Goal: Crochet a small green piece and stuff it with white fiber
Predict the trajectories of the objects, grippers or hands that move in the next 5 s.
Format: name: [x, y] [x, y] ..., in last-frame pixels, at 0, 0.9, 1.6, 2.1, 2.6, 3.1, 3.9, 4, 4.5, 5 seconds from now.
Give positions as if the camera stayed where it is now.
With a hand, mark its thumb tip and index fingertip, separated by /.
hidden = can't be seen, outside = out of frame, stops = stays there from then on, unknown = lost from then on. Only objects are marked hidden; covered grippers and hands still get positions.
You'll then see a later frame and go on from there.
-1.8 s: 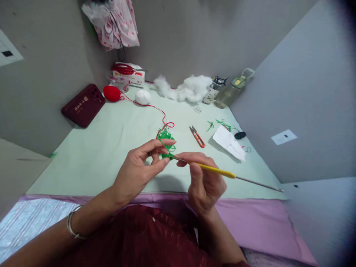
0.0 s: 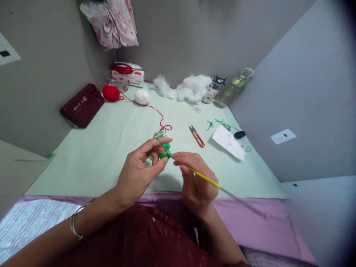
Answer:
yellow-handled crochet hook: [206, 179] [217, 156] [194, 186] [208, 162] [205, 156] [212, 169] [188, 183] [213, 164] [209, 150] [214, 169]
small green crochet piece: [165, 155] [168, 152] [168, 156] [172, 158] [172, 159] [167, 157] [168, 154] [168, 153] [171, 157] [167, 156]
loose tangle of green yarn: [162, 141] [162, 143] [155, 152] [155, 146] [156, 147] [150, 159] [155, 173] [157, 176] [154, 174] [155, 163]
right hand: [181, 165]/[171, 161] [197, 152]/[187, 151] [176, 166]/[168, 159] [183, 158]/[176, 153] [187, 152]/[180, 152] [188, 162]/[180, 157] [178, 161]/[172, 154] [190, 156]/[182, 151] [196, 149]/[185, 150] [189, 163]/[182, 157]

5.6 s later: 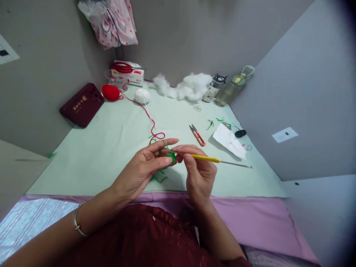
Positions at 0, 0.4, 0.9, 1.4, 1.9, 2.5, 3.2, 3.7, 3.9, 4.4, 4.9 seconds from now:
yellow-handled crochet hook: [206, 158] [217, 159] [208, 149] [181, 184] [209, 152] [196, 182] [219, 153] [210, 148] [213, 155] [219, 163] [187, 180]
small green crochet piece: [172, 158] [167, 151] [171, 157] [171, 157] [171, 158] [171, 159] [167, 153] [172, 159] [169, 159] [167, 155] [169, 163]
loose tangle of green yarn: [159, 176] [157, 176] [154, 174] [157, 177] [155, 175] [159, 178] [156, 174] [155, 155] [153, 155] [156, 174] [159, 180]
left hand: [173, 157]/[175, 138] [168, 150]/[174, 141] [173, 156]/[176, 142] [173, 156]/[173, 137] [171, 156]/[174, 140] [171, 153]/[176, 141] [168, 151]/[173, 141] [172, 156]/[174, 144] [172, 157]/[174, 143] [169, 153]/[174, 142] [173, 155]/[177, 146]
right hand: [187, 153]/[178, 152] [192, 153]/[185, 149] [196, 148]/[186, 150] [176, 163]/[167, 157] [194, 150]/[184, 150] [181, 163]/[172, 158] [200, 151]/[189, 150] [197, 148]/[186, 151] [195, 153]/[184, 154] [194, 157]/[183, 154] [175, 162]/[167, 156]

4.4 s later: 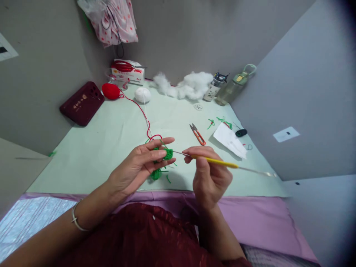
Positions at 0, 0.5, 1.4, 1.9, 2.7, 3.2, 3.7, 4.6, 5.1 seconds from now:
yellow-handled crochet hook: [220, 162] [188, 180] [222, 131] [246, 110] [236, 125] [202, 125] [177, 132] [194, 127] [188, 124]
small green crochet piece: [168, 154] [169, 163] [200, 145] [240, 127] [232, 156] [211, 150] [190, 153] [201, 147] [195, 144]
loose tangle of green yarn: [156, 174] [160, 179] [151, 153] [160, 123] [145, 120] [140, 118] [140, 118] [131, 125] [138, 126]
left hand: [170, 152]/[174, 141] [173, 155]/[178, 145] [169, 140]/[172, 136] [170, 121]/[172, 115] [148, 111]/[149, 113] [174, 143]/[174, 146] [173, 135]/[172, 139] [163, 127]/[165, 124] [176, 133]/[177, 135]
right hand: [195, 156]/[184, 154] [176, 161]/[168, 155] [218, 126]/[208, 133] [251, 106]/[243, 116] [231, 131]/[227, 147] [198, 132]/[198, 144] [173, 142]/[177, 145] [186, 133]/[190, 135] [180, 134]/[182, 135]

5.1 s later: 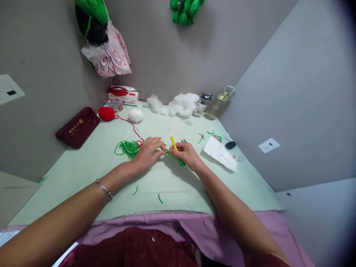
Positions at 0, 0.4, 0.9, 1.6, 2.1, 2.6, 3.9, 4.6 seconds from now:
yellow-handled crochet hook: [174, 144] [202, 133] [180, 140] [202, 133] [181, 139] [185, 138] [202, 165] [200, 182]
small green crochet piece: [181, 162] [201, 149] [182, 161] [201, 150] [184, 160] [188, 160] [185, 205] [168, 179]
loose tangle of green yarn: [128, 148] [126, 148] [128, 148] [137, 152] [129, 151] stops
left hand: [165, 151]/[165, 153] [155, 140]/[153, 144] [164, 147]/[161, 151] [152, 138]/[150, 137] [171, 154]/[171, 154] [157, 136]/[155, 141] [150, 136]/[169, 161] [167, 179]/[172, 161]
right hand: [167, 153]/[169, 154] [193, 131]/[195, 137] [168, 148]/[170, 145] [195, 131]/[200, 140] [172, 143]/[174, 147] [176, 143]/[179, 146] [194, 171]/[187, 182] [179, 174]/[172, 174]

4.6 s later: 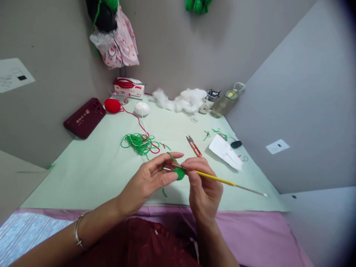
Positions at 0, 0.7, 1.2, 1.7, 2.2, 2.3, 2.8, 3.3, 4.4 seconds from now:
yellow-handled crochet hook: [214, 178] [211, 168] [213, 169] [215, 189] [205, 167] [205, 167] [209, 167] [191, 213] [208, 184]
small green crochet piece: [179, 173] [175, 170] [172, 172] [170, 169] [172, 170] [172, 170] [170, 171] [168, 167] [163, 159]
left hand: [178, 173]/[183, 155] [178, 171]/[176, 151] [174, 169]/[176, 154] [172, 169]/[173, 154] [175, 168]/[175, 152] [175, 168]/[175, 153] [172, 167]/[174, 153] [170, 166]/[169, 149] [162, 159]/[164, 148]
right hand: [190, 168]/[184, 168] [192, 164]/[186, 163] [194, 166]/[185, 170] [184, 177]/[175, 177] [185, 164]/[179, 165] [188, 165]/[180, 166] [193, 165]/[183, 169] [175, 181]/[169, 176] [188, 172]/[180, 171]

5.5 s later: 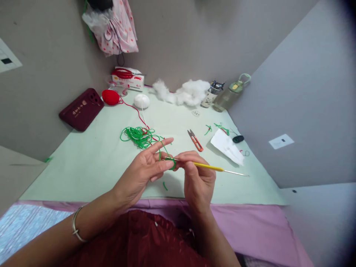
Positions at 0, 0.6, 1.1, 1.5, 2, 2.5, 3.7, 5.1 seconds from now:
yellow-handled crochet hook: [208, 167] [207, 165] [210, 158] [215, 168] [206, 185] [212, 179] [180, 191] [206, 161]
small green crochet piece: [172, 164] [173, 165] [171, 162] [168, 161] [166, 160] [168, 160] hidden [171, 164]
left hand: [178, 161]/[174, 139] [179, 167]/[179, 145] [174, 159]/[175, 144] [171, 162]/[175, 146] [170, 160]/[169, 140] [172, 158]/[175, 145] [175, 156]/[176, 144] [174, 158]/[173, 140]
right hand: [187, 162]/[179, 160] [186, 162]/[179, 163] [196, 155]/[188, 159] [193, 163]/[184, 163] [181, 171]/[173, 169] [187, 166]/[179, 163] [175, 166]/[168, 161] [188, 157]/[181, 157]

